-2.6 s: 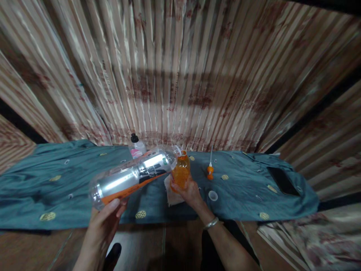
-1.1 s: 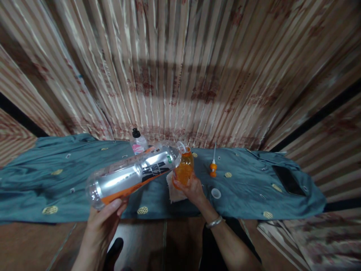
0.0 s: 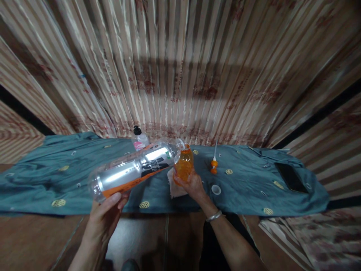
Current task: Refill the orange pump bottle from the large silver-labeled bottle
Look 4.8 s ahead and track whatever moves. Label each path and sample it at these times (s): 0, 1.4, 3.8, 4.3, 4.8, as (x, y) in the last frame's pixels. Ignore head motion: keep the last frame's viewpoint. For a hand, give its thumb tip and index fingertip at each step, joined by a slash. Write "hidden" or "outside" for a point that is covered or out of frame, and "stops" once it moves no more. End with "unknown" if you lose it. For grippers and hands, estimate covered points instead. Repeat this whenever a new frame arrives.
left hand: (124, 191)/(118, 178) (122, 182)/(115, 179) (120, 182)/(116, 176) (118, 180)/(117, 176) unknown

